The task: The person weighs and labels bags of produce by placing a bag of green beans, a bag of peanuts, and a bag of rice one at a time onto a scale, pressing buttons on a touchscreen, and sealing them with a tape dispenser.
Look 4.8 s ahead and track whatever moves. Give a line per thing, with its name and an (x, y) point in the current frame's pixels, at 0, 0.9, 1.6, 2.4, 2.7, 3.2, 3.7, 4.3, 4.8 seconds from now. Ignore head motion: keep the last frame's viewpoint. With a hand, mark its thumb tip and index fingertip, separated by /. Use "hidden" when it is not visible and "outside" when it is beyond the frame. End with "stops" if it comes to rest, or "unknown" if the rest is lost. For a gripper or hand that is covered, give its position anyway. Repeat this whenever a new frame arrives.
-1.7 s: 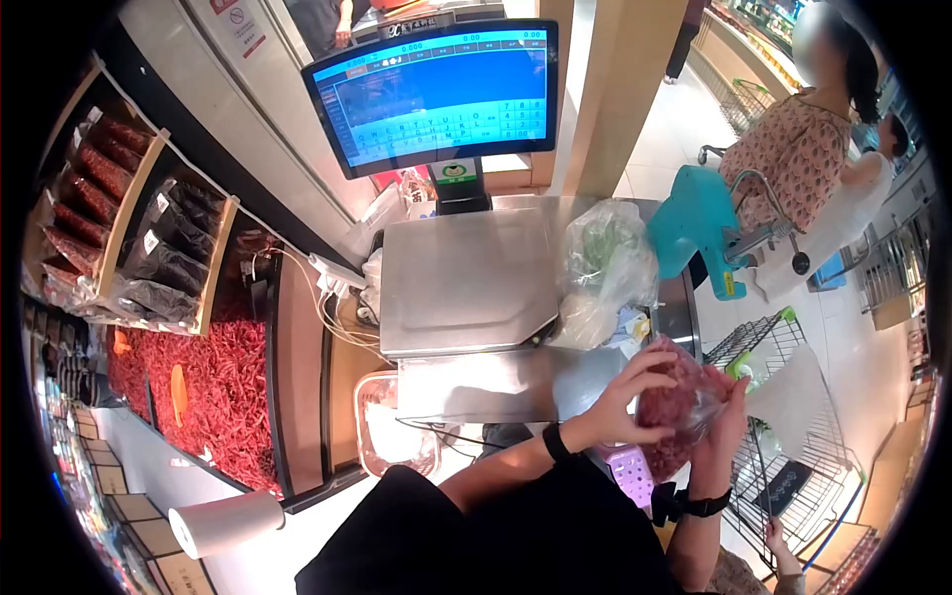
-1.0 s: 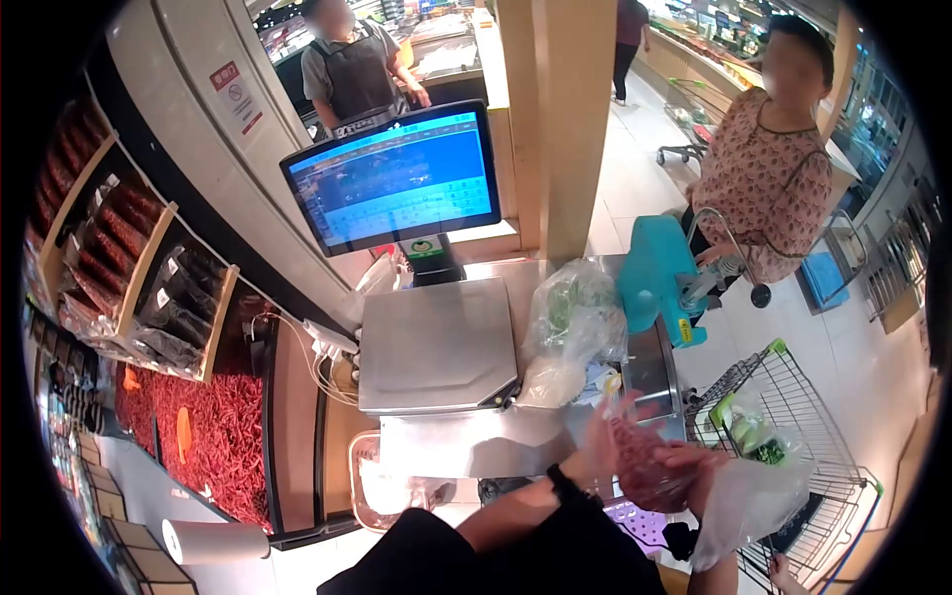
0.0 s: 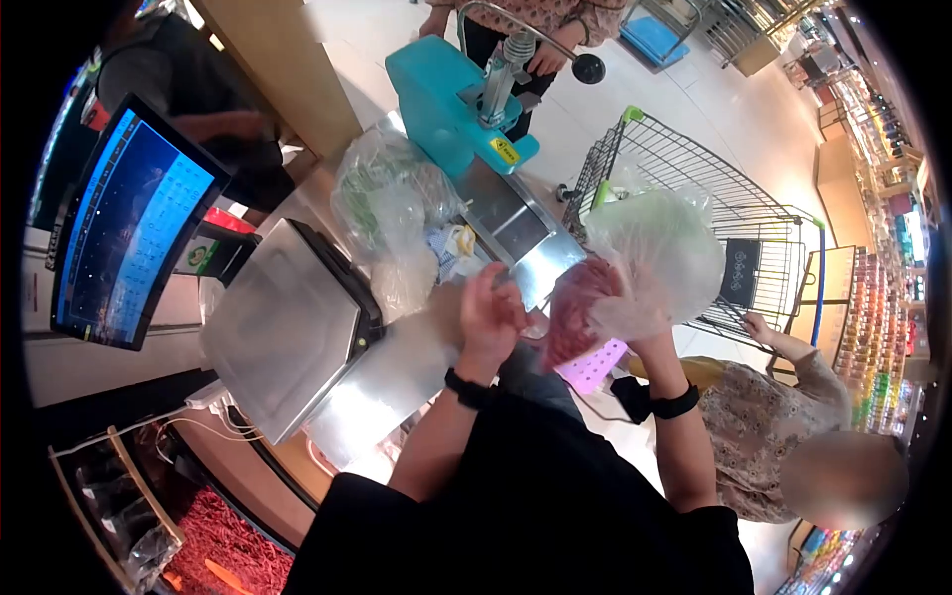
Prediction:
clear bag of red beans: (583, 309) (545, 176) (485, 161) (510, 146) (529, 177) (538, 161) (511, 151) (518, 188) (511, 410)
metal sealer lever with black knob: (533, 30) (533, 30) (533, 30) (533, 30) (531, 38) (555, 123) (567, 113) (509, 29) (509, 29)
left hand: (497, 274)/(515, 262) (521, 183)/(503, 166) (498, 175)/(463, 155) (510, 143)/(503, 137) (487, 150)/(486, 147) (495, 150)/(487, 143) (515, 149)/(506, 142) (569, 181)/(567, 161) (487, 410)/(487, 394)
right hand: (599, 290)/(598, 264) (540, 135)/(539, 128) (501, 145)/(500, 136) (529, 146)/(525, 128) (541, 54)/(579, 76) (581, 180)/(586, 192) (580, 169)/(590, 185) (602, 166)/(591, 153) (503, 287)/(502, 278)

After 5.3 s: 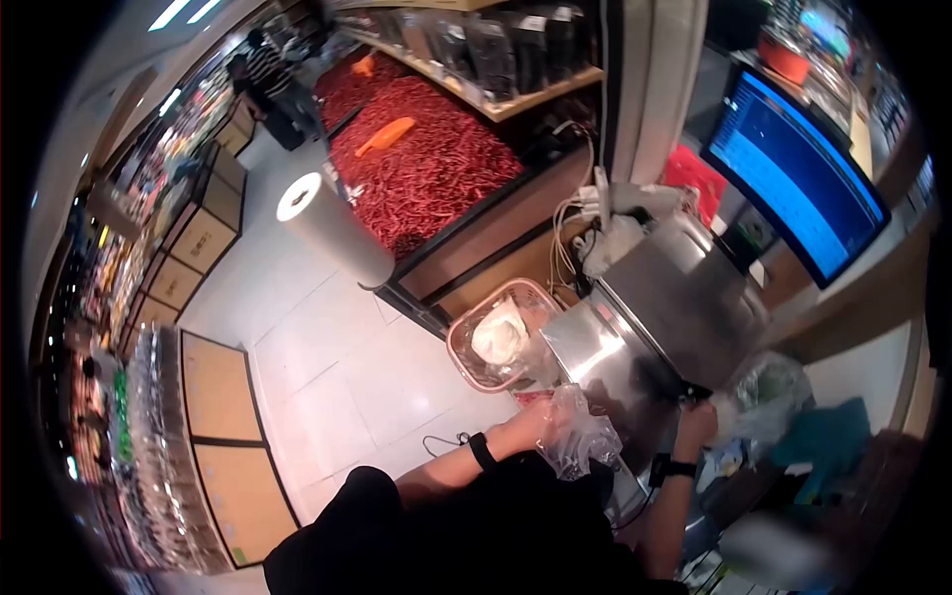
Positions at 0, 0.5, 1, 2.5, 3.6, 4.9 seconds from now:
clear bag of red beans: (573, 431) (562, 399) (557, 340) (540, 313) (654, 452) (736, 559)
left hand: (565, 424)/(568, 416) (547, 396)/(552, 389) (533, 328)/(535, 312) (485, 210)/(517, 239) (657, 450)/(680, 436) (734, 430)/(747, 419)
right hand: (692, 398)/(697, 404) (687, 394)/(691, 401) (674, 421)/(678, 430) (542, 350)/(602, 300) (631, 453)/(654, 438) (734, 581)/(738, 576)

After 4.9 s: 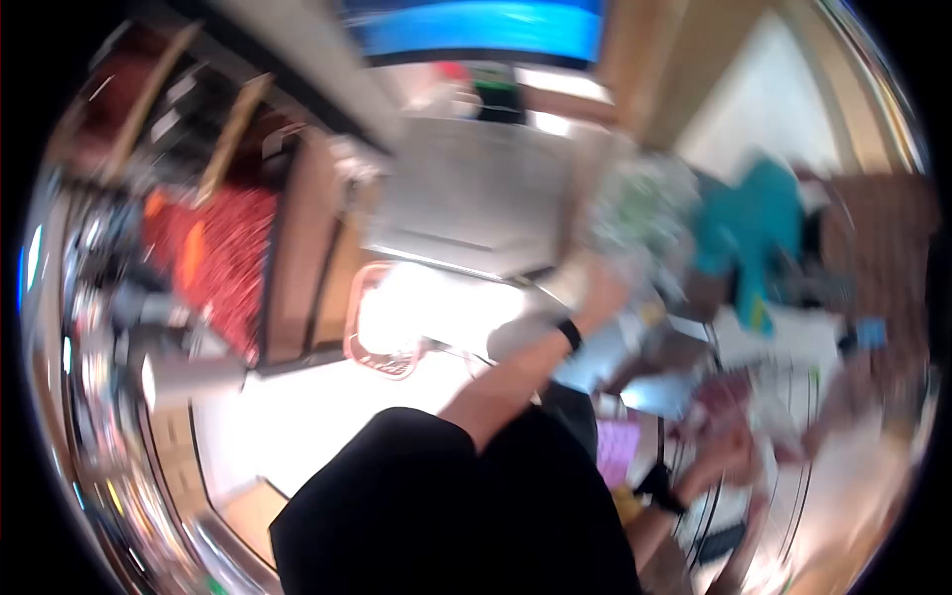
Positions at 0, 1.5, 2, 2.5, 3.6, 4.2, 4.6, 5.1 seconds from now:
clear bag of white rice: (577, 280) (448, 376) (408, 404) (476, 383) (445, 352) (485, 356) (453, 386) (422, 347)
left hand: (620, 281)/(628, 261) (501, 411)/(496, 376) (383, 306)/(438, 327) (430, 307)/(488, 317) (425, 374)/(476, 361) (478, 411)/(516, 363) (432, 359)/(452, 377) (406, 326)/(409, 348)
right hand: (736, 432)/(741, 421) (659, 430)/(653, 414) (373, 397)/(379, 367) (490, 357)/(488, 326) (490, 372)/(493, 357) (516, 382)/(522, 385) (500, 381)/(511, 359) (549, 354)/(555, 349)

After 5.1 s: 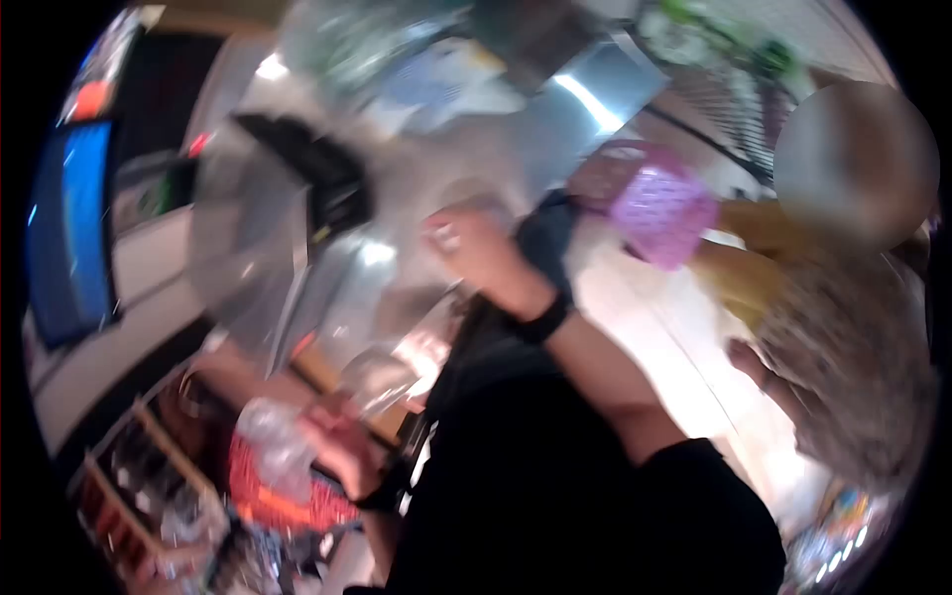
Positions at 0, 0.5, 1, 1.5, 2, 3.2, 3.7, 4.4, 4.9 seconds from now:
clear bag of white rice: (364, 387) (408, 340) (442, 335) (480, 257) (410, 271) (400, 270) (415, 307) (408, 269) (360, 362)
clear bag of peanuts: (898, 317) (898, 317) hidden (808, 3) (593, 28) (248, 570) (359, 491) (336, 537) (845, 255)
left hand: (294, 415)/(328, 420) (315, 359)/(358, 374) (349, 340)/(395, 364) (403, 254)/(447, 299) (347, 246)/(394, 285) (407, 299)/(512, 248) (486, 342)/(510, 236) (450, 267)/(488, 222) (284, 328)/(313, 338)
right hand: (430, 238)/(433, 224) (880, 203)/(901, 241) unknown

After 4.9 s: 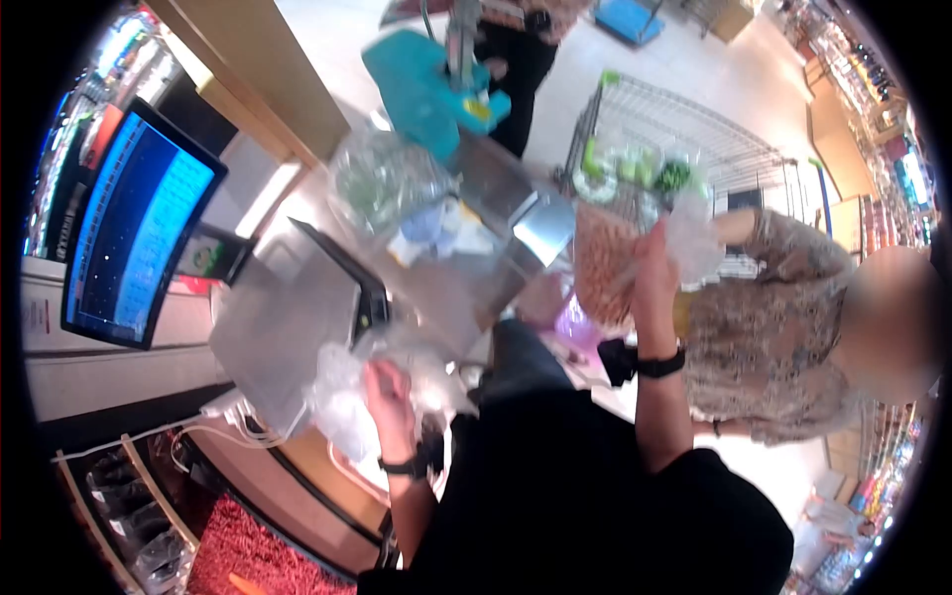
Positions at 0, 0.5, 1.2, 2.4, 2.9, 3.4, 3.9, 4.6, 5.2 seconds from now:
clear bag of white rice: (416, 384) (415, 395) (425, 375) (385, 390) (323, 370) (270, 360) (249, 342) (254, 329) (255, 327)
clear bag of peanuts: (610, 265) (626, 239) (632, 228) hidden (683, 315) (683, 315) hidden hidden hidden
left hand: (365, 361)/(386, 369) (358, 372)/(382, 379) (378, 348)/(403, 362) (310, 359)/(342, 380) (297, 382)/(280, 354) (254, 378)/(265, 342) (268, 335)/(267, 331) (300, 380)/(293, 380) (285, 406)/(285, 411)
right hand: (657, 220)/(637, 244) (654, 215)/(648, 213) (684, 197)/(692, 182) (670, 152)/(683, 170) (316, 430)/(284, 394) (222, 363)/(218, 353) (226, 330)/(226, 320) (277, 314)/(245, 300) (376, 307)/(371, 290)

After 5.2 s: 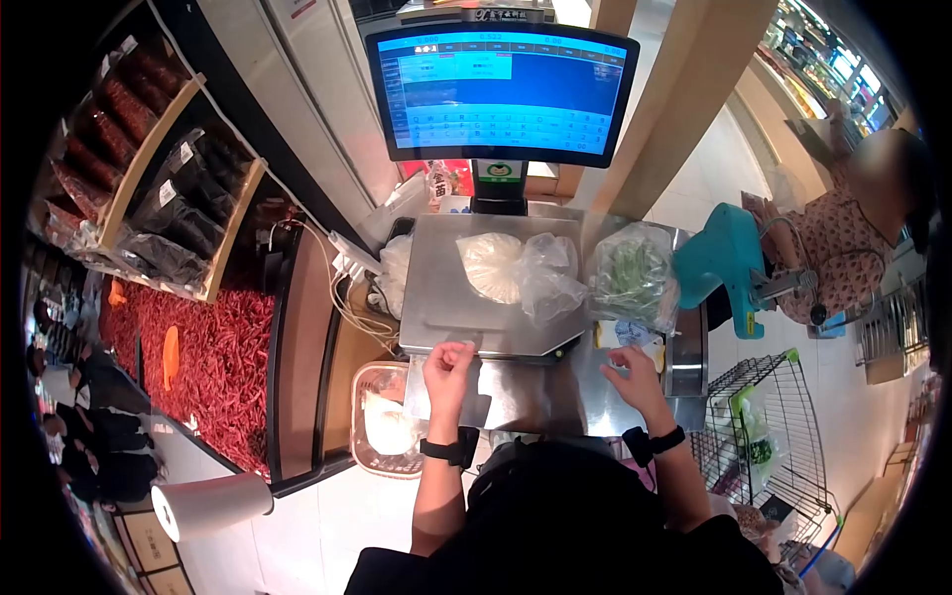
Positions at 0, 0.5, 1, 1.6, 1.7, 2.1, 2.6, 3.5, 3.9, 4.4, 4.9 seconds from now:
left hand: (472, 343)/(465, 345) (453, 352)/(449, 360) (440, 373)/(438, 381) (419, 400)/(416, 408) (413, 402)/(411, 410) (407, 399)/(404, 405) (427, 393)/(424, 401) (440, 380)/(437, 388) (440, 381)/(436, 389) (522, 307)/(505, 247) (514, 255)/(512, 240)
right hand: (606, 365)/(612, 351) (604, 376)/(610, 363) (583, 397)/(588, 385) (482, 422)/(482, 408) (479, 425)/(480, 411) (478, 424)/(476, 407) (473, 417)/(467, 400) (468, 343)/(463, 313) (466, 325)/(460, 295) (559, 400)/(565, 379) (634, 425)/(643, 412)

